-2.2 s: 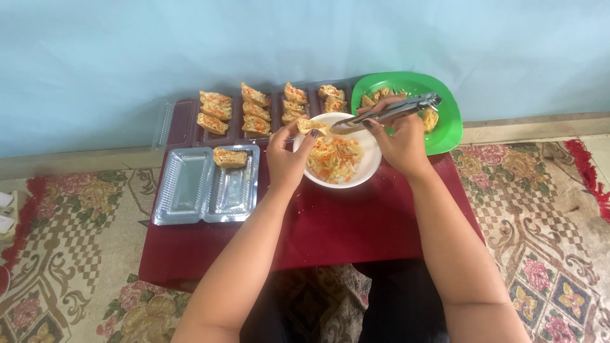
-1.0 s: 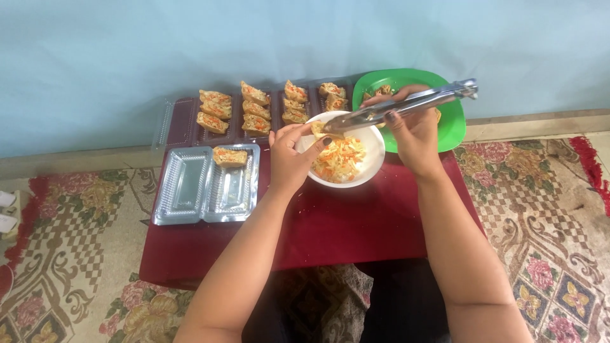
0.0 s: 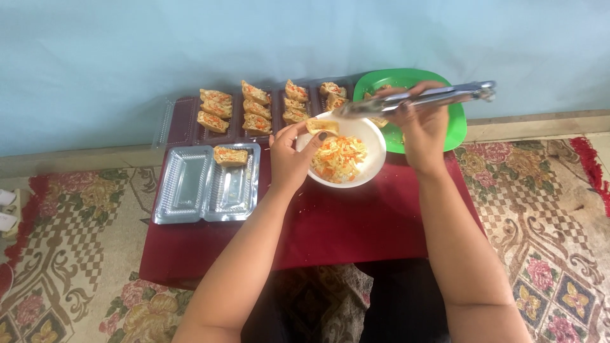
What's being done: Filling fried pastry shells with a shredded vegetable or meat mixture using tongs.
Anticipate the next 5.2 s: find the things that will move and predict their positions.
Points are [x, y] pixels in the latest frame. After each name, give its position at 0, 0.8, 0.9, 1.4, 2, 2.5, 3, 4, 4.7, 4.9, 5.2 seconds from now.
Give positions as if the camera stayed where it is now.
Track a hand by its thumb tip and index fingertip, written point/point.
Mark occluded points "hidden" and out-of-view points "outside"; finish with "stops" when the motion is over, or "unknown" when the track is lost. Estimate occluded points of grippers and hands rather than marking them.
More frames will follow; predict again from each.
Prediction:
metal tongs: [415, 101] [372, 123] [374, 118] [388, 113] [382, 115] [375, 121] [368, 126] [351, 135] [413, 99] [400, 106] [408, 102]
fried pastry shell: [322, 127] [311, 122] [310, 121] [312, 124] [312, 124] [308, 121] [310, 120] [307, 118] [319, 126] [323, 128] [324, 128]
left hand: [325, 134]/[311, 126] [311, 130]/[300, 120] [312, 129]/[301, 121] [318, 131]/[302, 123] [315, 129]/[304, 125] [311, 128]/[300, 120] [312, 130]/[300, 121] [309, 127]/[298, 120] [321, 136]/[308, 123] [326, 138]/[312, 122] [326, 136]/[314, 121]
right hand: [404, 99]/[413, 91] [351, 139]/[356, 125] [355, 130]/[362, 118] [366, 126]/[373, 114] [355, 125]/[367, 114] [350, 128]/[361, 117] [342, 136]/[355, 125] [335, 146]/[342, 134] [413, 95]/[422, 88] [393, 104]/[405, 95] [405, 100]/[416, 91]

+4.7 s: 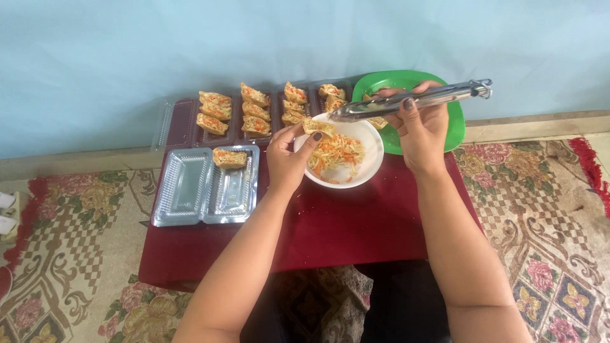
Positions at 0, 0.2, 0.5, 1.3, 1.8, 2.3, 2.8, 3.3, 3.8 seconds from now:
metal tongs: [411, 101] [398, 108] [406, 104] [419, 100] [399, 108] [405, 106] [414, 103] [400, 108] [407, 106]
right hand: [411, 97]/[420, 90] [391, 106]/[403, 97] [403, 102]/[414, 93] [417, 97]/[429, 92] [393, 104]/[405, 99] [401, 102]/[412, 97] [406, 102]/[419, 97] [398, 104]/[411, 100] [401, 104]/[412, 98]

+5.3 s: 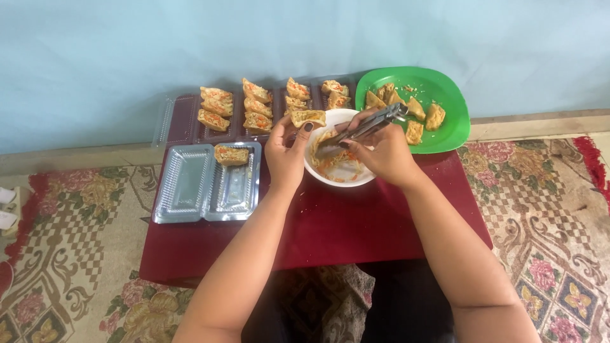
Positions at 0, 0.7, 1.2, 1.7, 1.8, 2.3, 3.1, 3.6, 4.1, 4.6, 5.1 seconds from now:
metal tongs: [362, 129] [388, 118] [372, 126] [367, 130] [357, 133] [410, 103] [402, 109] [397, 110] [393, 108] [395, 108] [416, 101]
fried pastry shell: [308, 118] [310, 120] [311, 121] [309, 119] [309, 119] [312, 120] [321, 127] [317, 125] [320, 129] stops
left hand: [313, 125]/[300, 114] [313, 127]/[300, 118] [312, 127]/[300, 115] [310, 127]/[299, 113] [312, 127]/[299, 112] [316, 129]/[304, 118] [324, 136]/[310, 121] [322, 134]/[307, 119] [323, 138]/[312, 121] [323, 137]/[314, 119] [323, 137]/[310, 123]
right hand: [345, 143]/[352, 129] [360, 127]/[374, 116] [348, 136]/[359, 125] [344, 141]/[351, 129] [343, 146]/[349, 133] [394, 100]/[411, 97] [391, 108]/[407, 99] [385, 113]/[402, 102] [395, 104]/[401, 93] [400, 100]/[404, 97] [419, 98]/[431, 90]

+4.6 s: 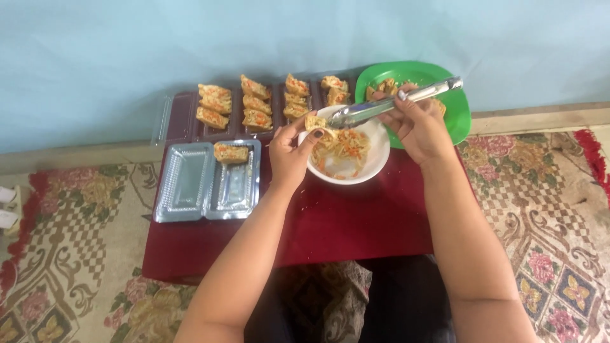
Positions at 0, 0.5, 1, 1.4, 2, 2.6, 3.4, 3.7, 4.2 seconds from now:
metal tongs: [394, 102] [416, 95] [415, 98] [404, 105] [398, 103] [399, 115] [404, 102] stops
right hand: [400, 94]/[403, 91] [419, 91]/[430, 84] [413, 98]/[427, 91] [393, 106]/[407, 99] [377, 107]/[390, 97] [383, 129]/[389, 117] [382, 105]/[398, 95] [377, 108]/[393, 96] [378, 110]/[393, 98]

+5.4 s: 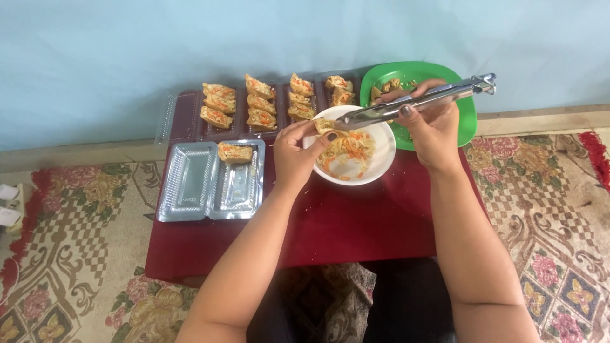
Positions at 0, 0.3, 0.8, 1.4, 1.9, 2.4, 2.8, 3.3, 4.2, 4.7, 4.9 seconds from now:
metal tongs: [414, 102] [417, 100] [417, 99] [411, 102] [413, 101] [407, 102] [420, 102] [397, 116] [390, 104] [395, 108] [369, 124]
fried pastry shell: [329, 127] [330, 129] [331, 126] [330, 126] [329, 127] [326, 125] [323, 121] [322, 120] [318, 118] [307, 114] [305, 114]
left hand: [333, 139]/[318, 126] [332, 138]/[319, 126] [334, 137]/[320, 126] [334, 135]/[320, 126] [334, 136]/[320, 125] [331, 134]/[318, 123] [329, 130]/[314, 120] [326, 129]/[312, 117] [322, 124]/[309, 115] [308, 120]/[296, 112] [306, 119]/[295, 110]
right hand: [406, 101]/[419, 94] [415, 98]/[426, 89] [414, 95]/[426, 89] [404, 100]/[418, 94] [403, 99]/[418, 94] [396, 101]/[411, 94] [397, 112]/[412, 100] [372, 128]/[382, 113] [370, 118]/[375, 101] [368, 116]/[380, 105] [343, 136]/[354, 124]

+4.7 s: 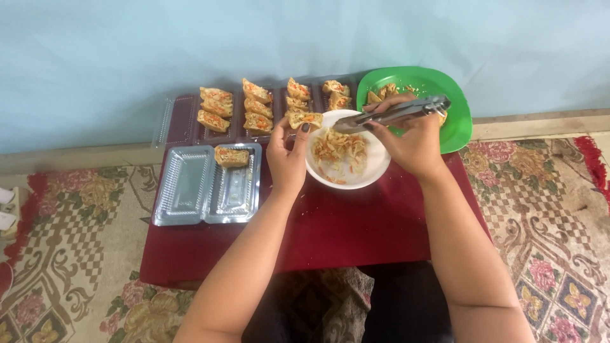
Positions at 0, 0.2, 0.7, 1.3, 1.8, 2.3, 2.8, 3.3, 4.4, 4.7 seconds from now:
metal tongs: [392, 114] [366, 131] [354, 140] [368, 132] [352, 140] [353, 137] [409, 100] [395, 110] [400, 106] [387, 112]
fried pastry shell: [305, 120] [303, 120] [303, 120] [304, 120] [305, 122] [306, 121] [313, 124] [321, 128] stops
left hand: [306, 126]/[293, 118] [303, 125]/[293, 116] [304, 125]/[294, 115] [304, 128]/[295, 118] [306, 126]/[296, 118] [305, 127]/[296, 118] [314, 131]/[303, 121] [322, 138]/[313, 126] stops
right hand: [365, 122]/[377, 111] [341, 142]/[352, 130] [334, 157]/[343, 142] [344, 143]/[356, 131] [333, 155]/[340, 138] [336, 151]/[342, 139] [406, 95]/[418, 92] [390, 108]/[401, 101] [400, 103]/[409, 96] [385, 111]/[395, 105]

